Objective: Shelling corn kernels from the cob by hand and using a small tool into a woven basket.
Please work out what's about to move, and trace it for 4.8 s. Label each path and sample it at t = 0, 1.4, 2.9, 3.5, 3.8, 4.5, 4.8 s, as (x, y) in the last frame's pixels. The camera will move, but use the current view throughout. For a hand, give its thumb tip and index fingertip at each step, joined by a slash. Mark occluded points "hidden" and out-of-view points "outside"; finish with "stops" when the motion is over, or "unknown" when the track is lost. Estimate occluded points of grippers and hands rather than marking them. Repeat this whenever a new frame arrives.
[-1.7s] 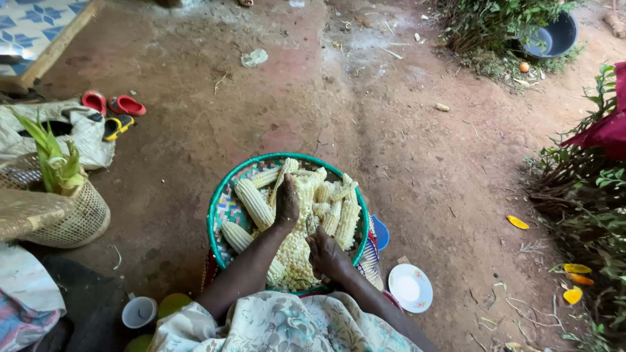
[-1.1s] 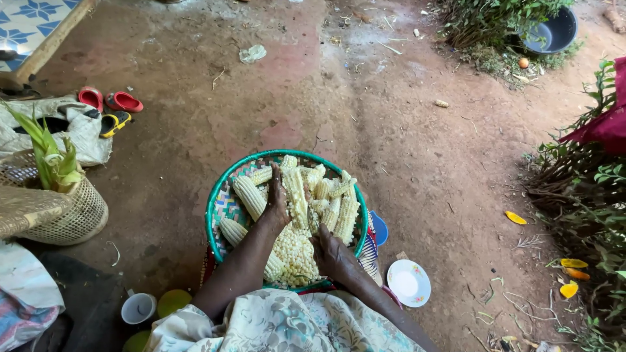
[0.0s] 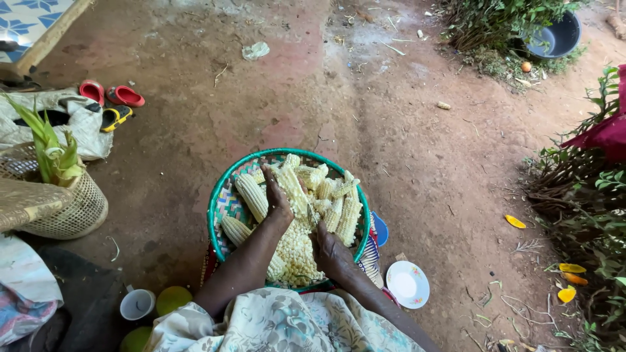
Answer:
partly shelled corn cob: (292, 191) (308, 197) (303, 203) (304, 207) (311, 212) (314, 209) (324, 207)
red-handled knife: (314, 217) hidden (325, 211) (334, 242) stops
left hand: (261, 167)/(290, 168) (297, 170)/(296, 165) (288, 161)/(314, 188) (298, 157)/(307, 177) (306, 162)/(315, 182) (310, 178)/(317, 183) (315, 171)/(329, 180)
right hand: (310, 236)/(316, 217) (316, 240)/(316, 224) (320, 230)/(324, 214) (313, 198)/(326, 180) (312, 188)/(321, 176) (312, 186)/(319, 180) (333, 178)/(329, 178)

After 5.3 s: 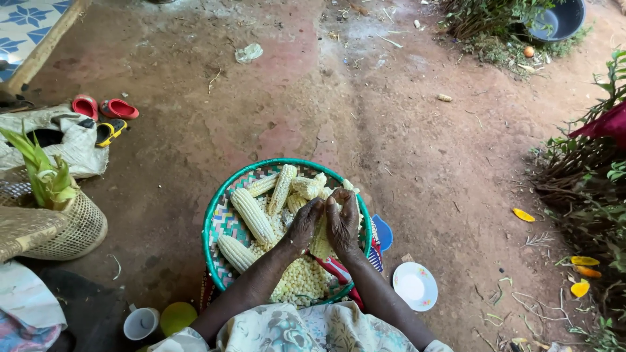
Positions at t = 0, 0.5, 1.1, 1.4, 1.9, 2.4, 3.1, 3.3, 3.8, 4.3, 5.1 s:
partly shelled corn cob: (324, 229) (323, 227) (323, 227) (320, 230) (324, 230) (327, 228) (337, 226) (339, 228) (334, 232) (328, 225) (289, 226)
left hand: (326, 201)/(339, 208) (318, 206)/(321, 207) (321, 218)/(323, 216) (308, 216)/(323, 210) (312, 217)/(332, 223) (310, 234)/(326, 226) (323, 231)/(323, 232) (327, 250)/(324, 232) (316, 228)/(322, 230) (302, 214)/(311, 214) (233, 277)/(205, 255)
right hand: (338, 197)/(336, 198) (336, 196)/(335, 196) (341, 192)/(339, 193) (325, 198)/(337, 199) (330, 196)/(341, 196) (335, 196)/(344, 197) (336, 196)/(352, 191) (339, 202)/(356, 195) (337, 204)/(350, 194) (332, 210)/(349, 193) (321, 275)/(329, 251)

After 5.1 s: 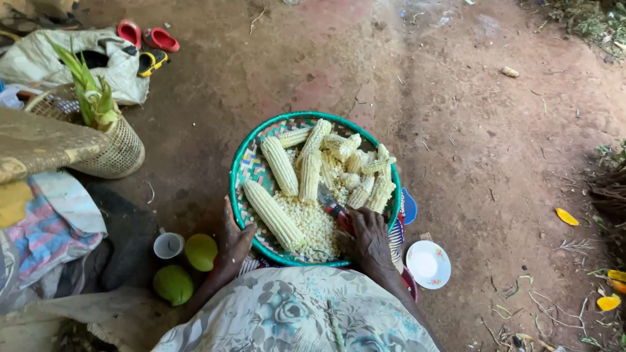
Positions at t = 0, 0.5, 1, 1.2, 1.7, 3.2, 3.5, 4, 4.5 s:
red-handled knife: (339, 214) (339, 214) (357, 223) (384, 225) (417, 236) (386, 260) (380, 257) (378, 255) (374, 250)
large full corn cob: hidden hidden hidden hidden hidden (321, 174) (327, 173) (336, 180) (331, 176)
left hand: (252, 222)/(229, 197) (247, 216)/(228, 186) (320, 205)/(333, 199) (324, 228)/(310, 209) (339, 195)/(324, 171) (310, 171)/(319, 175) (320, 181)/(332, 171) (327, 186)/(339, 181) (327, 184)/(332, 165)
right hand: (337, 236)/(350, 214) (348, 262)/(362, 249) (362, 250)/(368, 229) (397, 252)/(405, 242) (430, 251)/(440, 252) (395, 283)/(394, 260) (385, 280)/(389, 257) (383, 285)/(387, 251) (376, 272)/(376, 248)

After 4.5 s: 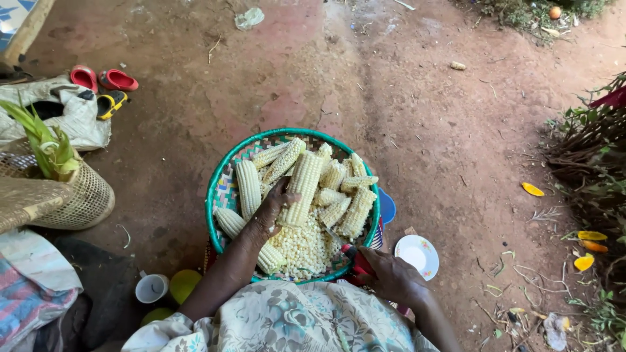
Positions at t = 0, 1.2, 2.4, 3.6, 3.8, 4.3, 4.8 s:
red-handled knife: (354, 254) (328, 234) hidden (331, 242) stops
large full corn cob: (302, 189) (302, 187) (324, 220) (329, 165) (329, 169) stops
left hand: (298, 197)/(302, 178) (288, 186)/(305, 186) (303, 182)/(313, 192) (311, 195)/(321, 197) (317, 209)/(314, 186) (317, 201)/(315, 186) (312, 200)/(313, 187)
right hand: (359, 275)/(356, 251) (343, 241)/(348, 215) (325, 258)/(337, 212) (327, 153)/(324, 154) (326, 155)/(325, 152) (330, 157)/(333, 152) (330, 160)/(334, 154)

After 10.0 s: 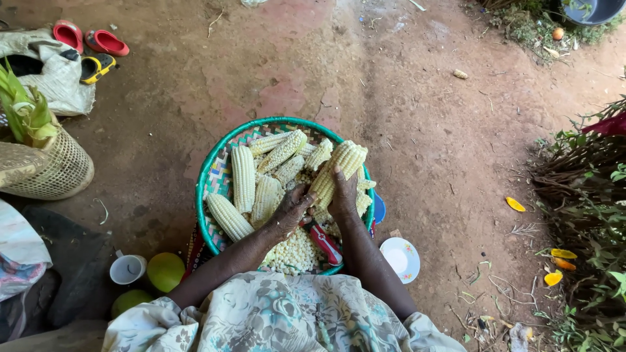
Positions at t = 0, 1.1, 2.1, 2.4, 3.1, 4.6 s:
left hand: (316, 193)/(318, 189) (316, 206)/(315, 187) (311, 207)/(313, 189) (315, 197)/(316, 187) (311, 198)/(315, 191) (307, 203)/(307, 180)
right hand: (336, 166)/(337, 153) (326, 168)/(338, 153) (320, 163)/(338, 153) (328, 169)/(337, 152) (326, 170)/(337, 155) (318, 172)/(336, 154)

